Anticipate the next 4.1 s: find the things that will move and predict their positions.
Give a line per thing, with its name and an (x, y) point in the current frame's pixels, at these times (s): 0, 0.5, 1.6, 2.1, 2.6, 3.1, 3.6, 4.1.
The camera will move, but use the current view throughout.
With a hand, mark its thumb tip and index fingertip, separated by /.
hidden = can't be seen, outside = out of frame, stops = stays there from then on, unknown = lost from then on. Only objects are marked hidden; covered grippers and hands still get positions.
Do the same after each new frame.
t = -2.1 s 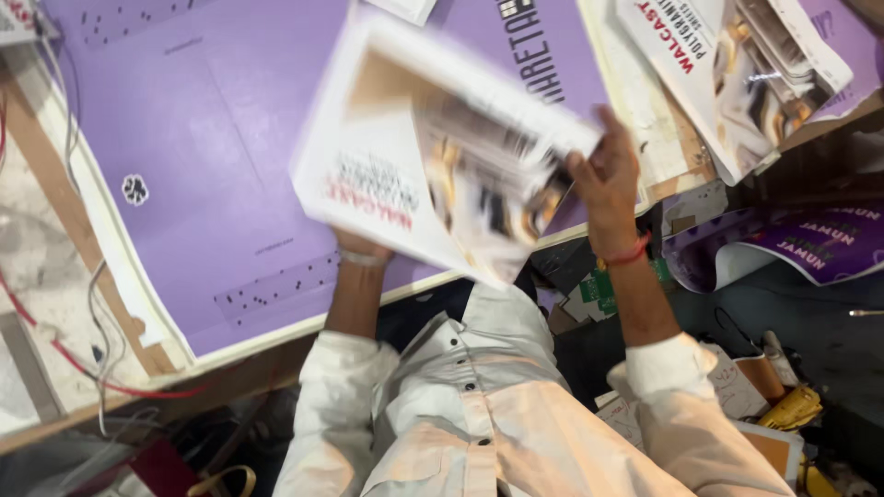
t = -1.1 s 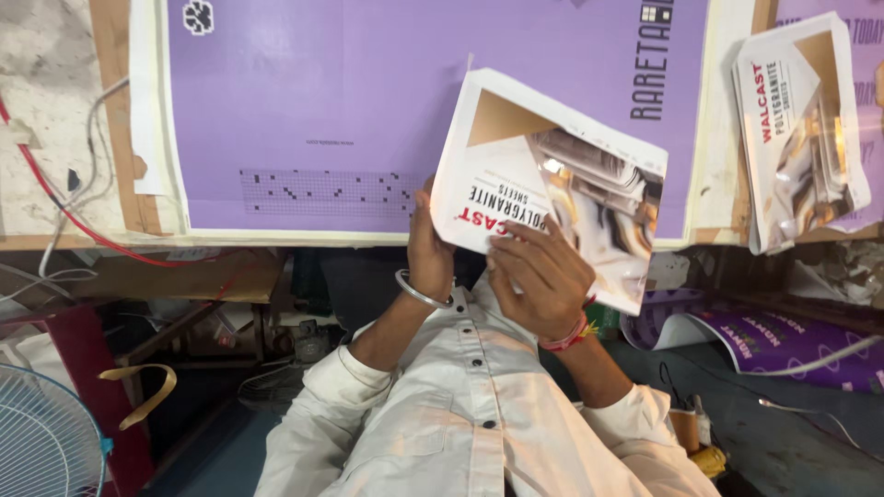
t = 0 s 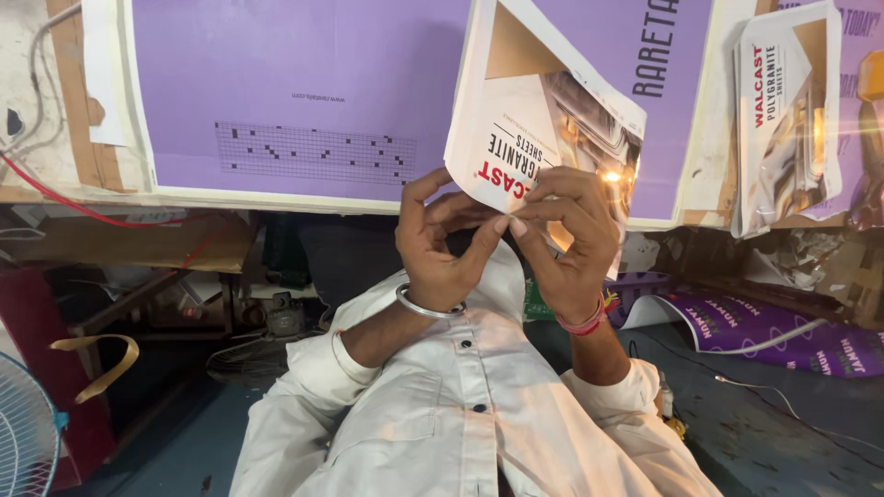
Walcast printed cardboard folder cover: (548, 131) (535, 120) (648, 182) (556, 133) (544, 132) (478, 114) (460, 143) (456, 153)
left hand: (499, 221)/(453, 171) (478, 212)/(427, 156) (444, 199)/(391, 160) (307, 204)/(264, 189) (446, 97)/(443, 40) (378, 60)/outside (391, 131)/(366, 50) (328, 144)/(277, 67)
right hand: (511, 221)/(520, 215) (484, 214)/(492, 205) (751, 220)/(764, 197) (739, 264)/(738, 204) (696, 230)/(728, 211) (588, 113)/(618, 18) (572, 121)/(588, 54) (572, 173)/(589, 89)

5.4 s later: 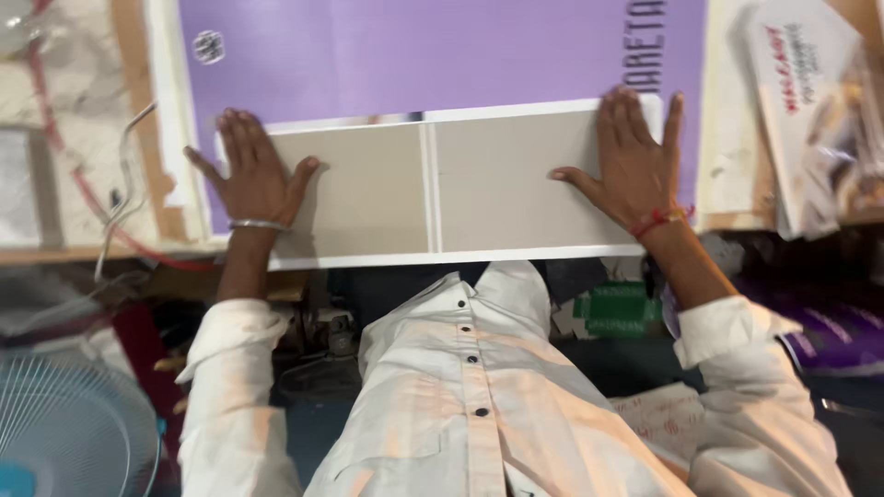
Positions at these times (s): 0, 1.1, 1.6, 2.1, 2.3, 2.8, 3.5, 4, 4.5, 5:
Walcast printed cardboard folder cover: (430, 186) (400, 220) (437, 79) (431, 161) (434, 152) (413, 190) (420, 187) (431, 194) (441, 197) (435, 206)
left hand: (326, 158)/(255, 110) (336, 261)/(303, 253) (355, 135)/(322, 88) (357, 133)/(352, 85) (370, 115)/(363, 77) (308, 208)/(254, 125) (292, 198)/(269, 126) (411, 189)/(408, 157) (454, 187)/(448, 118) (425, 147)/(403, 132)
right hand: (551, 174)/(612, 92) (468, 191)/(460, 133) (457, 209)/(461, 173) (533, 128)/(525, 57) (542, 128)/(552, 83) (543, 198)/(549, 114) (566, 196)/(568, 110) (573, 190)/(568, 103) stops

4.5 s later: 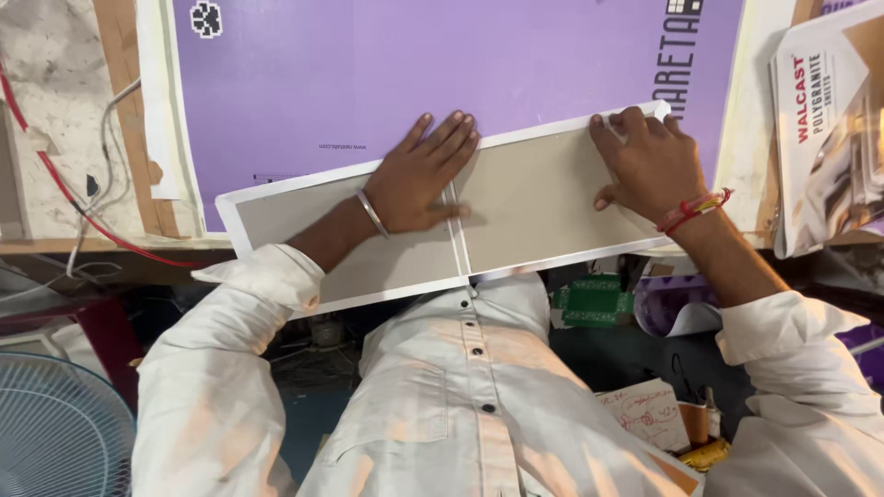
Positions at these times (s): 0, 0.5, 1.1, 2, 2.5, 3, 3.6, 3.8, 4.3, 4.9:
Walcast printed cardboard folder cover: (457, 210) (449, 218) (447, 214) (449, 214) (446, 208) (435, 211) (429, 203) (428, 202) (428, 193) (417, 208)
left hand: (475, 203)/(472, 130) (443, 155)/(421, 138) (250, 195)/(228, 186) (319, 196)/(320, 176) (282, 188)/(285, 176) (332, 191)/(313, 155) (374, 204)/(343, 141) (373, 201)/(342, 141) (371, 198)/(338, 140) (354, 195)/(306, 141)
right hand: (598, 207)/(597, 121) (596, 206)/(594, 119) (596, 209)/(595, 118) (594, 204)/(593, 116) (596, 196)/(594, 108) (558, 173)/(555, 117) (433, 128)/(433, 123) (427, 143)/(423, 131) (401, 129)/(405, 119) (356, 144)/(364, 138)

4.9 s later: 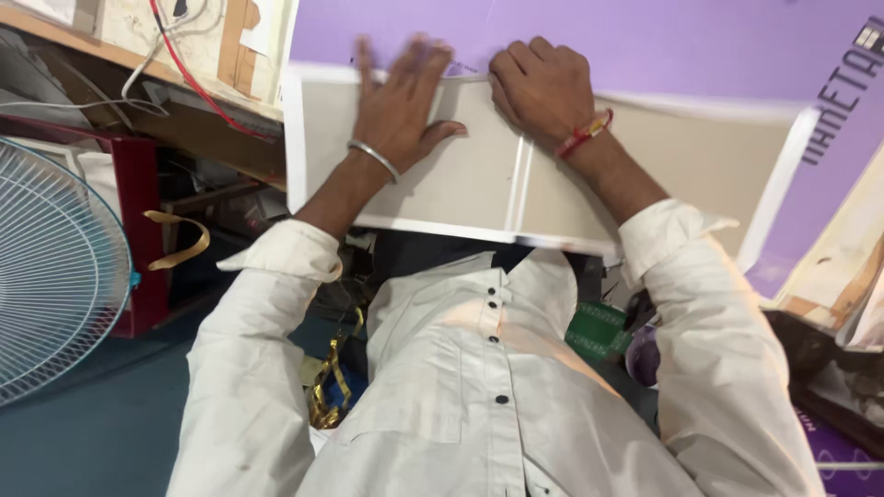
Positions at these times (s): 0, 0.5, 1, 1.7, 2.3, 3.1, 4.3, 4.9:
Walcast printed cardboard folder cover: (522, 166) (512, 158) (518, 153) (528, 152) (524, 160) (531, 160) (527, 168) (531, 127)
left hand: (463, 127)/(442, 53) (438, 138)/(416, 87) (460, 159)/(423, 83) (406, 135)/(400, 50) (405, 127)/(437, 56) (482, 161)/(512, 92) (435, 140)/(418, 122) (438, 203)/(429, 201)
right hand: (494, 75)/(506, 72) (438, 68)/(439, 53) (439, 77)/(434, 66) (423, 127)/(441, 55) (470, 139)/(499, 56) (568, 187)/(612, 99) (642, 185)/(688, 134) (483, 216)/(511, 140)

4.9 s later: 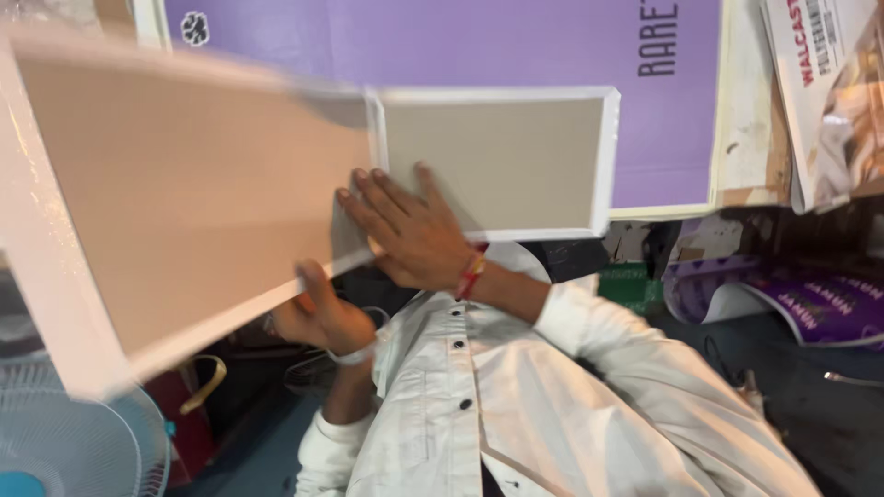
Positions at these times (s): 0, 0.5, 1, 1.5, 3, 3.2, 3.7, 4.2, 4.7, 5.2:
Walcast printed cardboard folder cover: (378, 173) (453, 261) (464, 251) (460, 252) (458, 264) (449, 263) (444, 260) (428, 288) (367, 164) (487, 91)
left hand: (334, 269)/(330, 270) (353, 146)/(340, 129) (430, 87)/(411, 32) (425, 85)/(409, 29) (417, 86)/(421, 41) (428, 104)/(416, 37) (395, 116)/(378, 60) (363, 289)/(369, 265) (307, 114)/(307, 103) (450, 175)/(438, 143)
right hand: (376, 262)/(356, 194) (501, 299)/(502, 284) (547, 126)/(578, 78) (535, 113)/(572, 54) (517, 97)/(519, 66) (524, 110)/(521, 74) (522, 121)/(525, 78) (552, 84)/(540, 74) (597, 155)/(589, 125) (596, 257)/(592, 240)

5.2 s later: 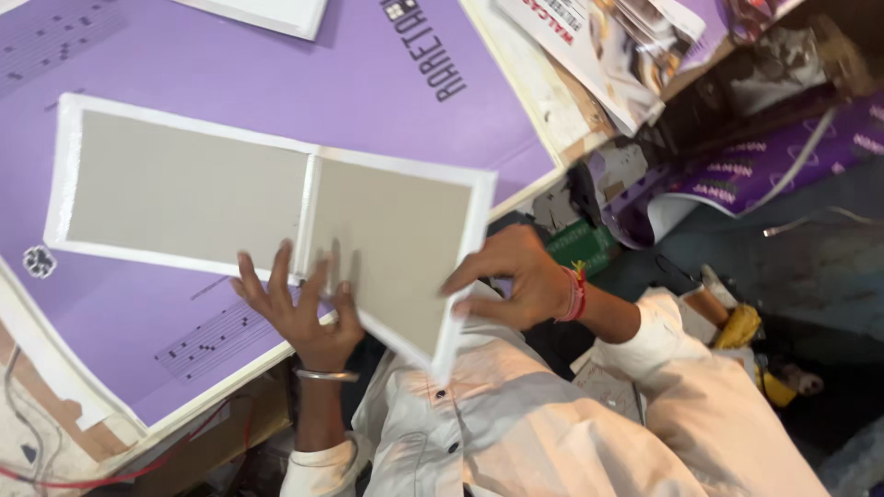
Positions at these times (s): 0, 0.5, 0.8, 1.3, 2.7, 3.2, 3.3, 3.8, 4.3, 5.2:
Walcast printed cardboard folder cover: (307, 214) (313, 294) (357, 362) (380, 354) (369, 378) (357, 376) (356, 375) (369, 380) (372, 382) (359, 407)
left hand: (329, 286)/(301, 268) (274, 395)/(285, 367) outside/(343, 455) (235, 257)/(198, 252) (233, 250)/(197, 253) (228, 248)/(196, 255) (229, 248)/(197, 255) (231, 254)/(205, 252) (251, 261)/(217, 241) (235, 317)/(205, 288)
right hand: (469, 295)/(459, 282) (499, 268)/(450, 252) (390, 220)/(382, 198) (313, 193)/(303, 164) (320, 204)/(324, 182) (320, 202)/(320, 179) (321, 202)/(321, 178) (325, 205)/(326, 182) (329, 223)/(315, 173) (357, 241)/(339, 222)

